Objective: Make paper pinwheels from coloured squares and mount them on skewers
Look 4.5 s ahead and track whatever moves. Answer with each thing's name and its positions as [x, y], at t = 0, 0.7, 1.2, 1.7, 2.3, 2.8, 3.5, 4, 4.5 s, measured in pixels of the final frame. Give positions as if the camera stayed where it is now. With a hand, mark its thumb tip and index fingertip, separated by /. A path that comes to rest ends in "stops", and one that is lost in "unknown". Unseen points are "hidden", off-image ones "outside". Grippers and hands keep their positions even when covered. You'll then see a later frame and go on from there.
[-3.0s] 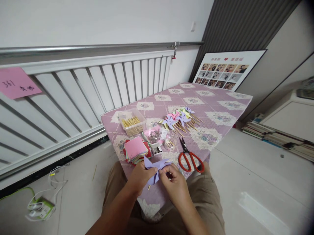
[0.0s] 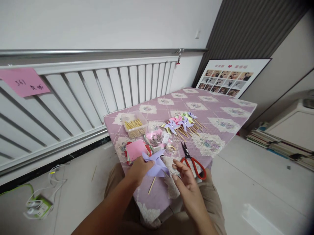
purple paper pinwheel: [156, 164] [161, 170] [162, 170] [162, 169] [162, 170] [157, 176] [146, 180] [151, 167] [151, 159]
left hand: [155, 162]/[152, 166] [159, 170]/[159, 172] [162, 171]/[162, 171] [162, 170]/[162, 172] [160, 171]/[160, 173] [155, 177]/[154, 178] [145, 180]/[144, 181] [149, 167]/[149, 169] [149, 160]/[151, 159]
right hand: [173, 174]/[174, 163] [165, 178]/[163, 183] [166, 174]/[167, 180] [166, 173]/[168, 179] [167, 171]/[170, 165] [159, 176]/[159, 180] [154, 178]/[152, 180] [161, 169]/[159, 168] [165, 167]/[164, 170]

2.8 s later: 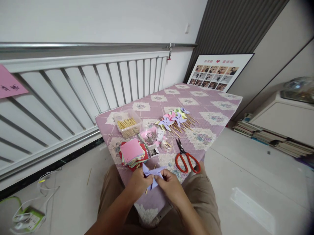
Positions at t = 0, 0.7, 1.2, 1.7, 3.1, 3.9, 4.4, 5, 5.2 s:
purple paper pinwheel: [153, 175] [143, 180] [147, 167] [146, 158] [155, 160] [156, 161] [154, 161] [153, 163] [152, 164]
left hand: [151, 176]/[151, 177] [141, 181]/[141, 182] [145, 167]/[145, 168] [145, 159]/[147, 159] [156, 162]/[157, 164] [157, 163]/[157, 163] [156, 163]/[157, 162] [152, 164]/[154, 165] [151, 166]/[153, 166]
right hand: [155, 175]/[156, 179] [150, 177]/[149, 180] [157, 167]/[155, 167] [161, 165]/[161, 168] [162, 164]/[160, 168] [163, 164]/[161, 168] [162, 163]/[160, 169] [160, 163]/[159, 169] [158, 165]/[159, 169]

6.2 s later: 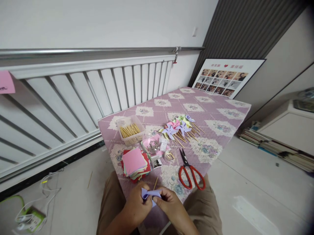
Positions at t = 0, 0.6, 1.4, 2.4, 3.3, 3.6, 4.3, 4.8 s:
purple paper pinwheel: [152, 195] [149, 202] [151, 202] [158, 192] [126, 176] [126, 172] [135, 174] [144, 188]
wooden skewer: [156, 184] [156, 184] [156, 184] [156, 184] [147, 195] [149, 193] [158, 183] [158, 188]
left hand: [147, 197]/[148, 195] [145, 204]/[145, 203] [148, 204]/[148, 203] [157, 192]/[157, 192] [127, 178]/[127, 175] [127, 173]/[125, 173] [136, 177]/[136, 175] [144, 186]/[144, 186]
right hand: [152, 195]/[153, 198] [150, 205]/[149, 205] [152, 204]/[150, 203] [159, 190]/[158, 189] [150, 192]/[147, 189] [154, 190]/[151, 189] [157, 183]/[158, 189] [156, 185]/[157, 192]

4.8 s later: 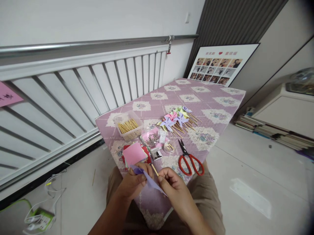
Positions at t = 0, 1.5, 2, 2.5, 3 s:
wooden skewer: [158, 175] [151, 177] stops
right hand: [158, 175]/[159, 181] [154, 188]/[156, 188] [151, 185]/[156, 189] [153, 190]/[156, 189] [155, 188]/[157, 189]

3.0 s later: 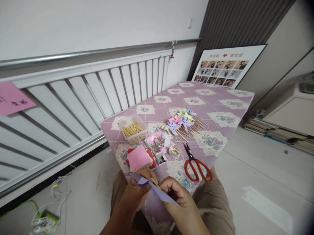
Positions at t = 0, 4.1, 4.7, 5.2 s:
purple paper pinwheel: [151, 185] [197, 116] [195, 115] [192, 115]
wooden skewer: [158, 185] [205, 125] [204, 123] [200, 122]
right hand: [161, 195]/[163, 196] [205, 129]/[206, 129] [206, 129]/[207, 129] [190, 157]/[187, 155]

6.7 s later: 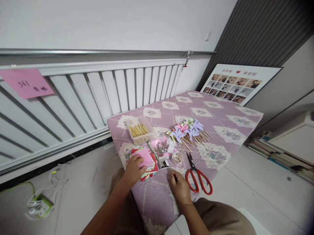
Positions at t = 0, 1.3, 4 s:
pink paper square: [145, 158] [137, 154] [173, 169]
left hand: [144, 166]/[145, 161] [138, 156]/[139, 156] [166, 162]/[171, 160]
right hand: [172, 175]/[169, 173] [175, 176]/[171, 176] [183, 172]/[180, 168]

